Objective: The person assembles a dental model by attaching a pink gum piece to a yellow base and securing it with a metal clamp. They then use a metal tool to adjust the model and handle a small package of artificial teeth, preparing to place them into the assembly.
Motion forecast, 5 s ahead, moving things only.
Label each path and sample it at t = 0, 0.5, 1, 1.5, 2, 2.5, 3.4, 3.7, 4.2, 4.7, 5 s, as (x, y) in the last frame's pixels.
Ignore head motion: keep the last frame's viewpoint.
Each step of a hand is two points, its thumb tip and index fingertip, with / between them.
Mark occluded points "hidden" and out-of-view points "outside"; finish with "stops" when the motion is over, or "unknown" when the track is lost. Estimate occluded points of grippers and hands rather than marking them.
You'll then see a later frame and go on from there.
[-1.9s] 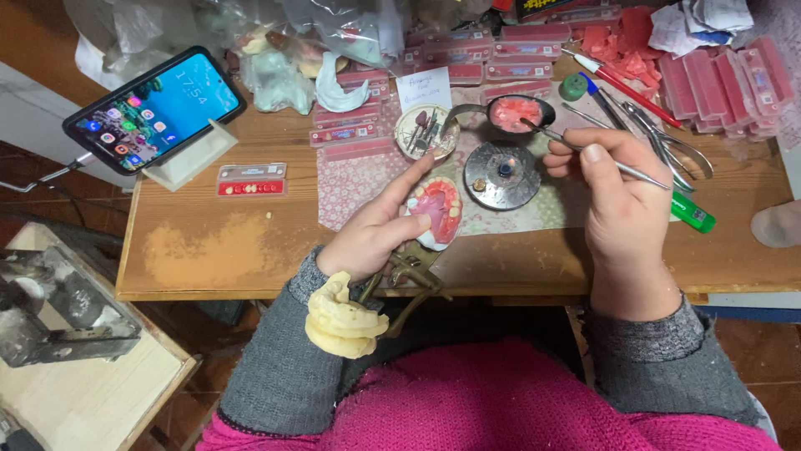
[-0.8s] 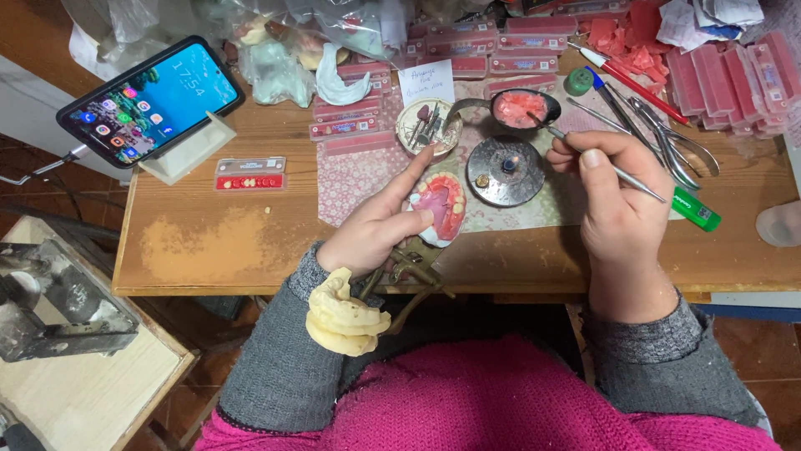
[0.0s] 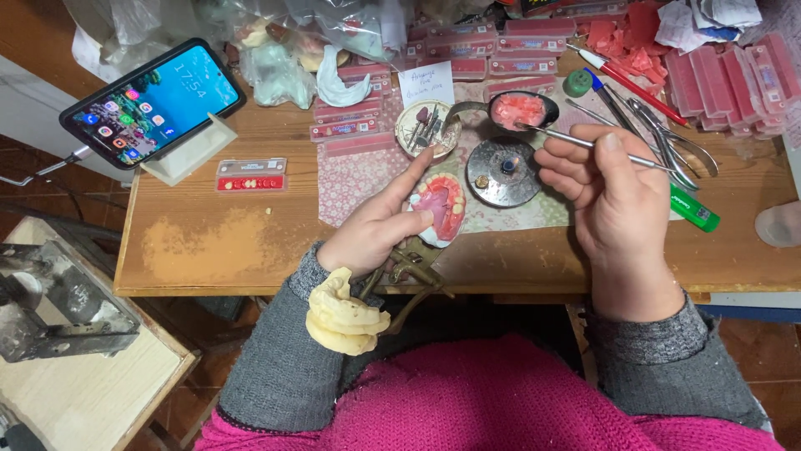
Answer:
dental model with pink wax denture and yellow casts on a brass hinged articulator: (398, 262) (398, 259) (398, 263) (396, 263) (396, 262) (399, 263) (281, 251) (182, 264) (161, 269) (147, 281) (111, 299)
pointed metal wax spatula: (595, 147) (570, 208) (542, 251) (542, 254) (543, 256) (617, 192) (581, 189) (572, 194) stops
left hand: (430, 213)/(429, 152) (430, 212)/(433, 146) (434, 215)/(433, 148) (432, 216)/(434, 147) (432, 215)/(435, 148) (430, 214)/(434, 150) (238, 208)/(231, 169) (124, 252)/(124, 225) (103, 273)/(119, 251) (87, 284)/(86, 253) (48, 313)/(46, 284)
right hand: (614, 135)/(584, 131) (593, 197)/(562, 205) (535, 248)/(521, 248) (534, 254)/(519, 249) (534, 255)/(522, 254) (613, 182)/(594, 171) (582, 197)/(580, 188) (423, 338)/(397, 300) (446, 316)/(442, 255) (657, 275)/(667, 276) (378, 242)/(382, 230)

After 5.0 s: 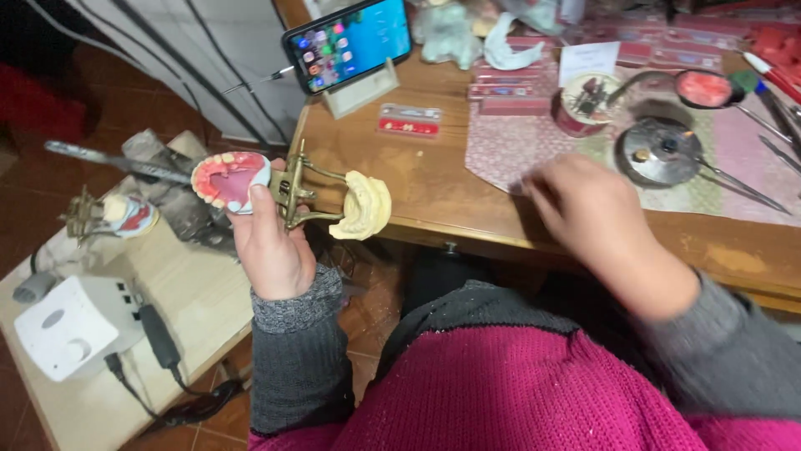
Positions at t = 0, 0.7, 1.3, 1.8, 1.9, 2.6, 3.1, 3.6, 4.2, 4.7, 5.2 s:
dental model with pink wax denture and yellow casts on a brass hinged articulator: (293, 193) (296, 203) (326, 195) (310, 202) (298, 204) (343, 187) (499, 169) (494, 168) (498, 168) (490, 167) (491, 166)
small artificial tooth: (419, 153) (419, 153) (419, 153) (419, 153) (419, 153) (461, 140) (509, 125) (489, 138) (501, 134) (492, 132) (490, 132)
left hand: (252, 189)/(248, 167) (259, 196)/(258, 175) (293, 185)/(292, 163) (269, 194)/(269, 169) (260, 197)/(260, 174) (304, 181)/(293, 158) (471, 159)/(473, 127) (487, 167)/(476, 127) (487, 165)/(493, 141) (485, 163)/(489, 131) (488, 162)/(494, 131)
right hand: (536, 190)/(542, 180) (505, 243)/(511, 203) (757, 84)/(763, 84) (673, 95)/(688, 75) (534, 145)/(535, 132) (436, 130)/(443, 124) (529, 124)/(520, 99) (504, 147)/(500, 124) (505, 146)/(504, 112) (504, 135)/(505, 119) (505, 135)/(506, 121)

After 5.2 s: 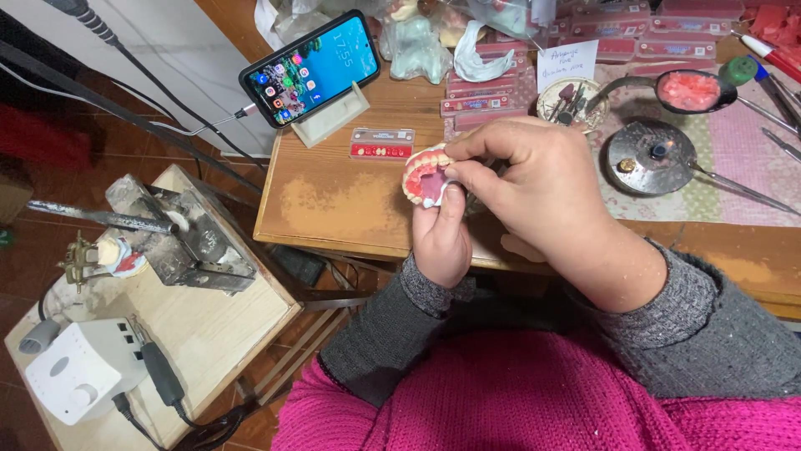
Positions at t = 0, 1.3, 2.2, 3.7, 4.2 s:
dental model with pink wax denture and yellow casts on a brass hinged articulator: (457, 189) (541, 232) (557, 276) (521, 227) (529, 235)
left hand: (452, 186)/(457, 152) (535, 205)/(522, 156) (563, 248)/(557, 205) (522, 205)/(509, 172) (537, 218)/(519, 181)
right hand: (456, 165)/(457, 150) (528, 285)/(607, 150) (538, 317)/(584, 213) (555, 284)/(583, 201) (550, 233)/(566, 225)

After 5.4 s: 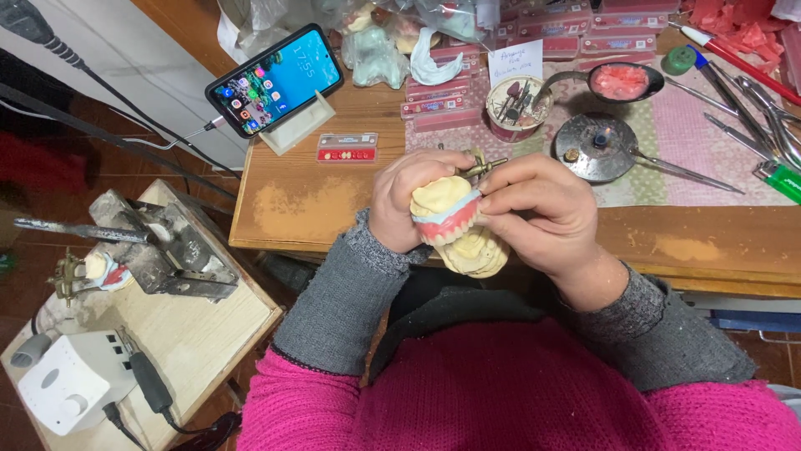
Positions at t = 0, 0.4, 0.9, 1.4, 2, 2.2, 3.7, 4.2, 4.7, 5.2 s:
dental model with pink wax denture and yellow casts on a brass hinged articulator: (459, 220) (458, 218) (455, 216) (455, 215) (453, 211) (450, 210) (471, 206) (469, 195) (466, 196) (461, 194)
left hand: (473, 206)/(444, 171) (470, 205)/(439, 170) (471, 204)/(443, 167) (471, 205)/(440, 166) (467, 200)/(437, 160) (455, 182)/(426, 143) (463, 261)/(470, 150) (458, 234)/(456, 154) (461, 230)/(449, 155) (458, 228)/(443, 157)
right hand: (481, 218)/(488, 207) (475, 218)/(490, 199) (477, 212)/(484, 200) (477, 211)/(483, 199) (491, 242)/(534, 158) (482, 278)/(513, 158) (462, 240)/(484, 159) (637, 158)/(654, 133) outside (776, 81)/(776, 70)

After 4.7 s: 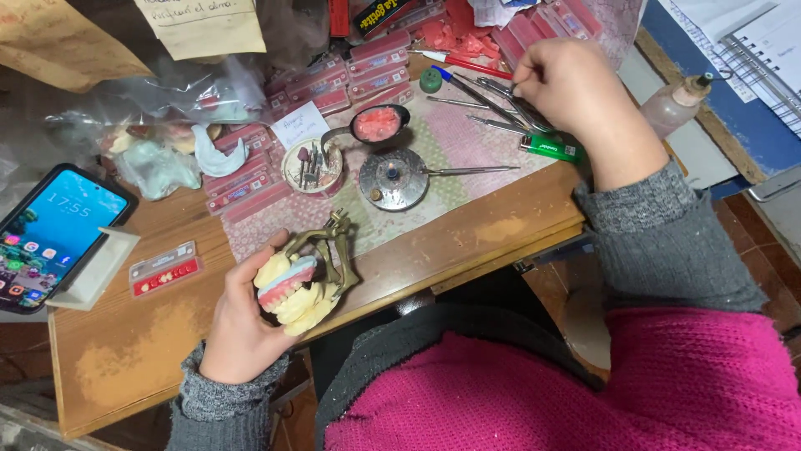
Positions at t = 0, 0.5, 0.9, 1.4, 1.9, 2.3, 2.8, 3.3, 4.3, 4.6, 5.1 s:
dental model with pink wax denture and yellow casts on a brass hinged articulator: (304, 278) (300, 278) (299, 277) (306, 281) (301, 287) (282, 299) (279, 304) (274, 305) (284, 304) stops
long flat metal carving tool: (463, 103) (463, 103) (461, 100) (485, 72) (443, 226) (338, 253) (343, 294) (327, 286) (236, 232) (236, 232) (266, 228)
left hand: (317, 310)/(267, 252) (315, 308)/(263, 254) (316, 309)/(262, 257) (319, 309)/(270, 255) (315, 323)/(259, 263) (315, 349)/(248, 263) (312, 349)/(247, 267) (311, 354)/(240, 268) (312, 353)/(247, 273) (311, 354)/(245, 276) (313, 353)/(240, 272)
right hand: (519, 86)/(525, 76) (497, 88)/(493, 81) (469, 97)/(459, 85) (484, 66)/(482, 71) (399, 232)/(399, 226) (287, 298)/(293, 282) (270, 315)/(275, 311) (263, 320)/(259, 319) (247, 309)/(244, 292) (246, 311)/(246, 292) (266, 306)/(258, 290)

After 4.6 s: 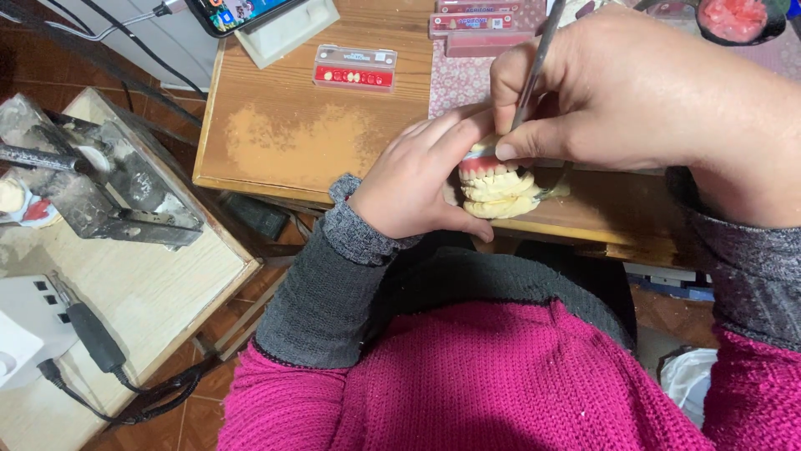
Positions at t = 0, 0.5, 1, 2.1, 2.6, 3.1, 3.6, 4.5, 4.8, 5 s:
long flat metal carving tool: (539, 60) (588, 74) (629, 80) (639, 93) (664, 101) (663, 82) (629, 71) (658, 111) (697, 97) (738, 97)
left hand: (491, 239)/(492, 119) (488, 238)/(488, 112) (487, 241)/(505, 109) (486, 243)/(504, 112) (483, 243)/(506, 111) (505, 181)/(515, 109) (501, 175)/(514, 111) (499, 177)/(512, 114) (493, 176)/(505, 100) (489, 246)/(504, 109)
right hand: (496, 154)/(504, 135) (529, 161)/(529, 139) (544, 144)/(556, 134) (547, 155)/(565, 146) (572, 149)/(599, 136) (557, 146)/(575, 134) (541, 150)/(548, 133) (549, 164)/(567, 153) (570, 151)/(595, 138) (638, 131)/(674, 110)

